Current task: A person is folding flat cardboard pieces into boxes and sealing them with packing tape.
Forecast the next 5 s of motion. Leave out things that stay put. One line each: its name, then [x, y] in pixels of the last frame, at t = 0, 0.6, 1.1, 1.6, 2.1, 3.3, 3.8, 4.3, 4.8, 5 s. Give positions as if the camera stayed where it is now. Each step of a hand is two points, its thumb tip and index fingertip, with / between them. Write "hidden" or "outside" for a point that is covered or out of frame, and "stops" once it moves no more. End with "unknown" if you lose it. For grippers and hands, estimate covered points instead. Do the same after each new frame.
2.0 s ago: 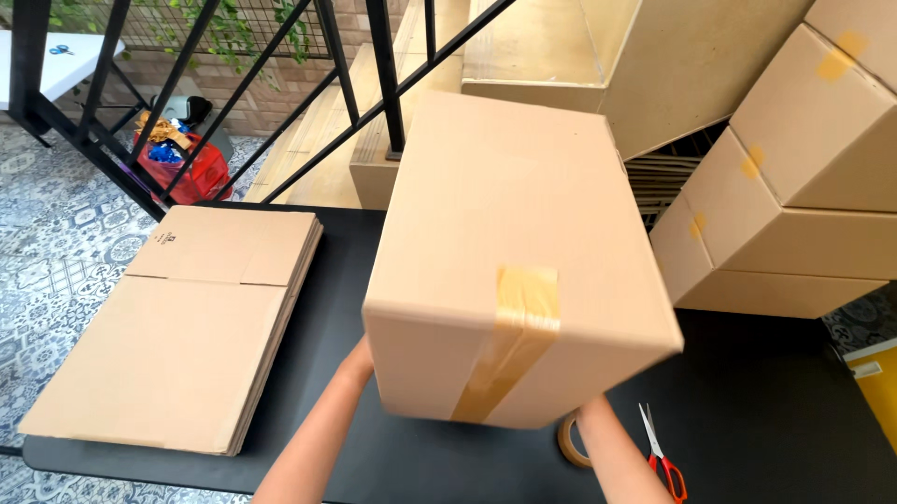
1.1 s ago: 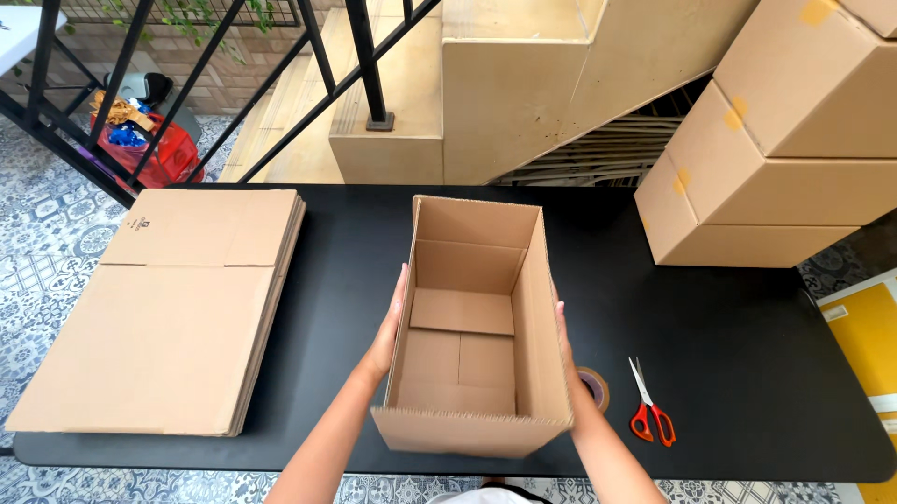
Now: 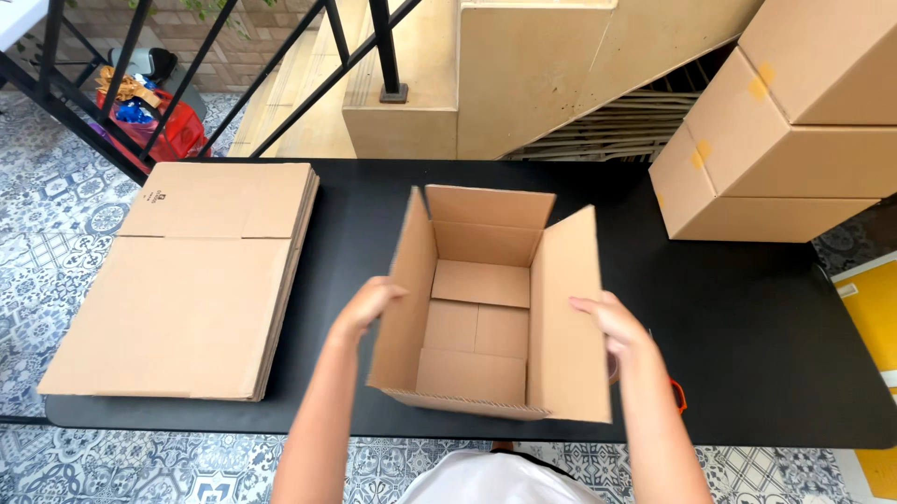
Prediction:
brown cardboard box: [484, 308] [481, 354] [483, 301] [469, 311] [465, 313] [477, 292] [462, 306] [447, 318] [478, 312] [477, 307]
left hand: [409, 297]/[407, 288] [403, 355]/[419, 361] [338, 310]/[325, 294] [376, 313]/[367, 286] [339, 370]/[393, 317] [395, 217]/[405, 221] [423, 328]/[419, 294] [413, 305]/[418, 276] [523, 355]/[528, 305] [522, 333]/[514, 286]
right hand: [562, 303]/[564, 300] [549, 355]/[538, 359] [581, 334]/[569, 361] [485, 433]/[482, 429] [568, 362]/[566, 337] [532, 326]/[546, 291] [525, 335]/[537, 297] [458, 413]/[508, 380] [406, 447]/[401, 408] [474, 415]/[474, 414]

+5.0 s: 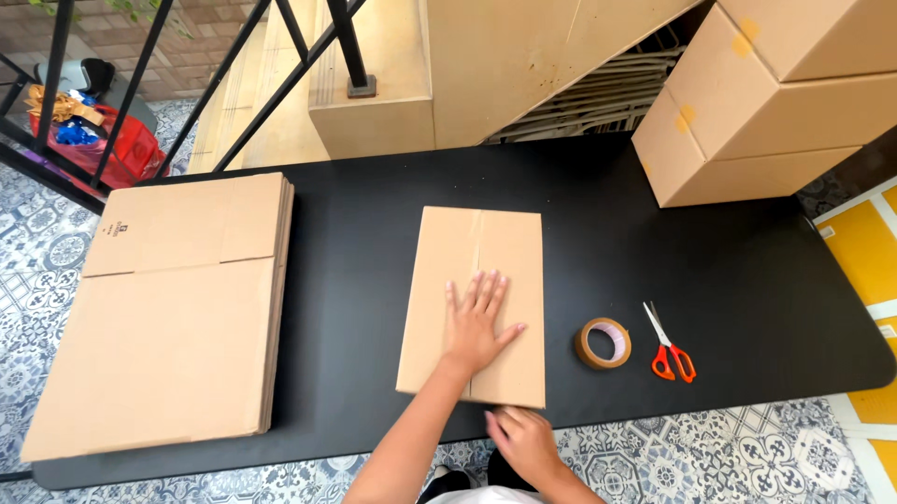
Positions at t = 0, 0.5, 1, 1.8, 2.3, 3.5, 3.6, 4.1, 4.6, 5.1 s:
brown cardboard box: [474, 304] [477, 293] [463, 279] [472, 293] stops
roll of brown packing tape: [603, 343] [603, 343] [603, 343] [598, 335] [599, 337] [470, 249] [469, 250] [466, 250] [469, 250] [468, 259]
left hand: [525, 328]/[510, 280] [513, 296]/[493, 260] [467, 273]/[431, 249] [502, 292]/[495, 255] [487, 304]/[486, 275] [433, 259]/[436, 266] [431, 245]/[436, 250] [452, 210]/[452, 210] [448, 178]/[449, 182] [439, 174]/[440, 180]
right hand: [486, 419]/[485, 417] [524, 300]/[547, 269] [512, 270]/[520, 240] [596, 306]/[606, 306] [609, 336]/[618, 353] [446, 260]/[470, 260] [444, 261]/[469, 260] [442, 255]/[466, 252] [448, 253]/[467, 252] [445, 254]/[470, 232]

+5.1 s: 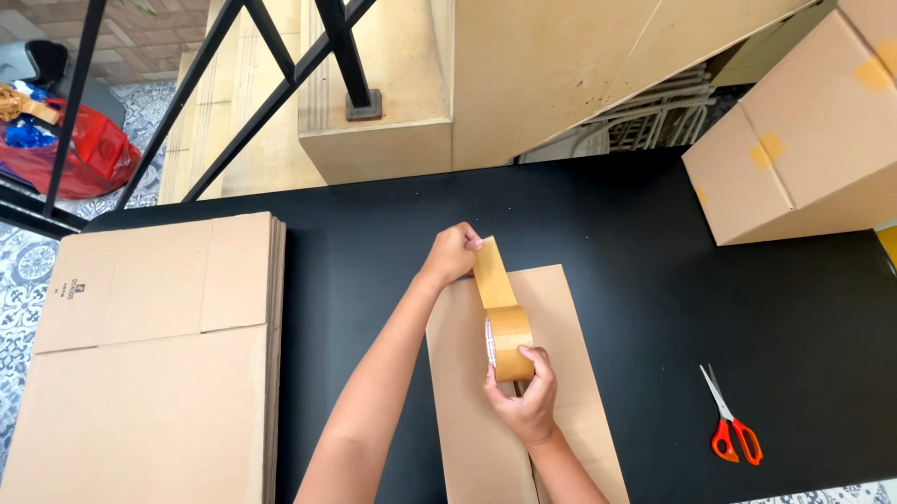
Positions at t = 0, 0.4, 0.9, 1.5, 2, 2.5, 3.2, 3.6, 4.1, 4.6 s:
roll of brown packing tape: [510, 343] [509, 343] [510, 343] [512, 341] [513, 350] [511, 387] outside outside outside outside
left hand: [474, 240]/[476, 248] [480, 253]/[478, 260] [484, 258]/[482, 264] [478, 271]/[484, 276] [449, 299]/[456, 274] outside/[495, 472] outside/[498, 469] stops
right hand: [492, 366]/[529, 348] [492, 365]/[524, 344] [493, 365]/[524, 344] [494, 365]/[526, 342] [496, 372]/[529, 344] [496, 405]/[523, 361] outside outside outside outside

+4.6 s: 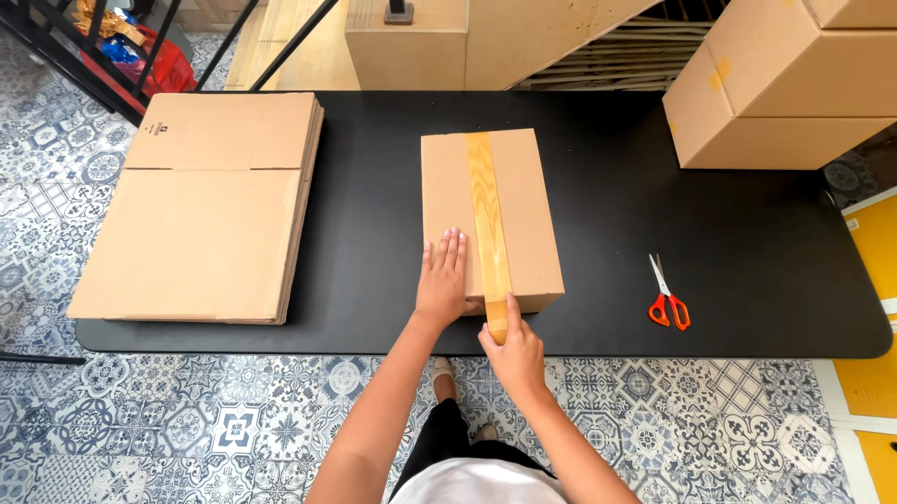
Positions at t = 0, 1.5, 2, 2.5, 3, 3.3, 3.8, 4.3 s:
left hand: [481, 309]/[464, 237] [479, 304]/[465, 236] [510, 265]/[504, 227] [516, 142]/[499, 113] [523, 193]/[508, 159] [522, 259]/[516, 222] [520, 329]/[506, 331] [515, 312]/[508, 318]

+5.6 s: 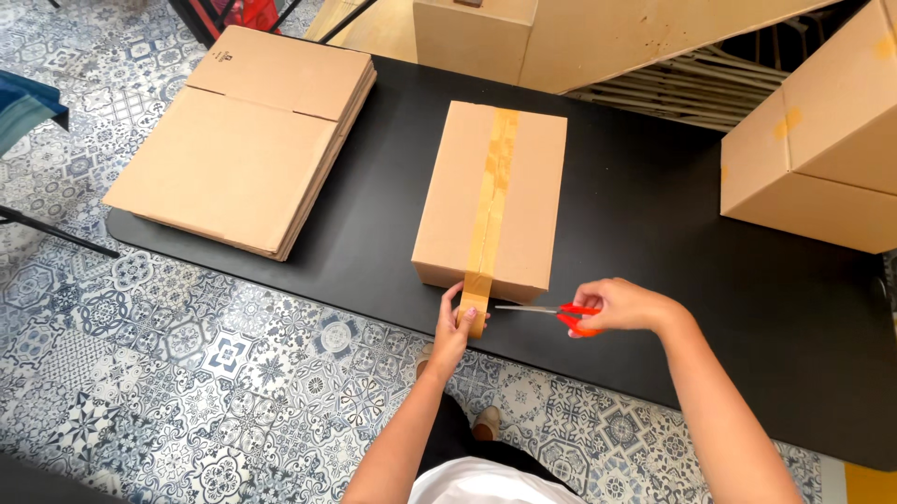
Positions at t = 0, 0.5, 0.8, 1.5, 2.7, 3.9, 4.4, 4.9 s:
roll of brown packing tape: [472, 315] [472, 318] [471, 328] [472, 329] [595, 310] [585, 310] stops
red-handled scissors: [558, 312] [529, 297] [525, 302] [523, 305] [642, 350] [665, 350] stops
left hand: [472, 307]/[461, 284] [473, 311]/[461, 291] [471, 319]/[460, 299] [472, 320]/[460, 296] [625, 321]/[624, 307] [532, 340]/[535, 325] [467, 276]/[467, 284] [462, 272]/[460, 276]
right hand: [577, 331]/[573, 316] [540, 319]/[547, 304] [535, 321]/[539, 308] [543, 317]/[536, 308] [626, 369]/[649, 362] [621, 299]/[635, 287] [455, 261]/[459, 224] [443, 263]/[454, 208]

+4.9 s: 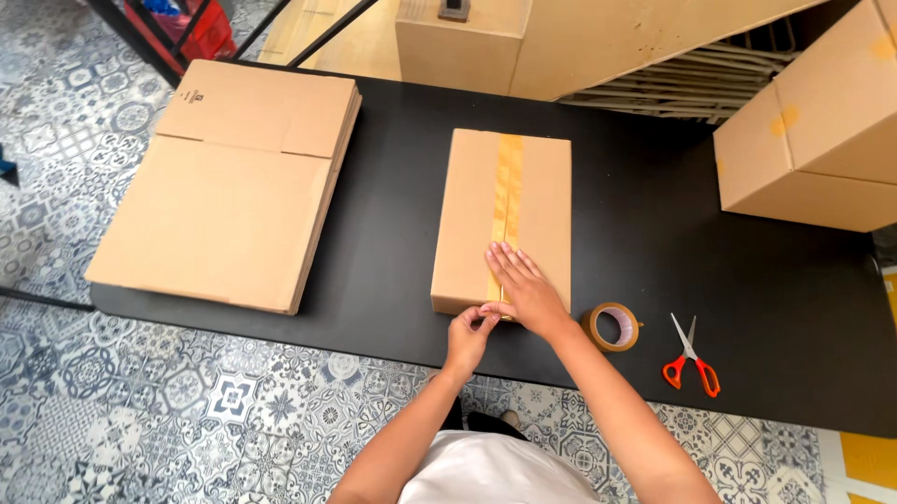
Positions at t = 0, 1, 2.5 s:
brown cardboard box: [505, 224] [505, 224] [439, 195]
left hand: [500, 315]/[497, 318] [481, 324]/[477, 325] [359, 211]/[366, 202]
right hand: [482, 310]/[487, 253] [493, 307]/[486, 260] [543, 192]/[541, 186]

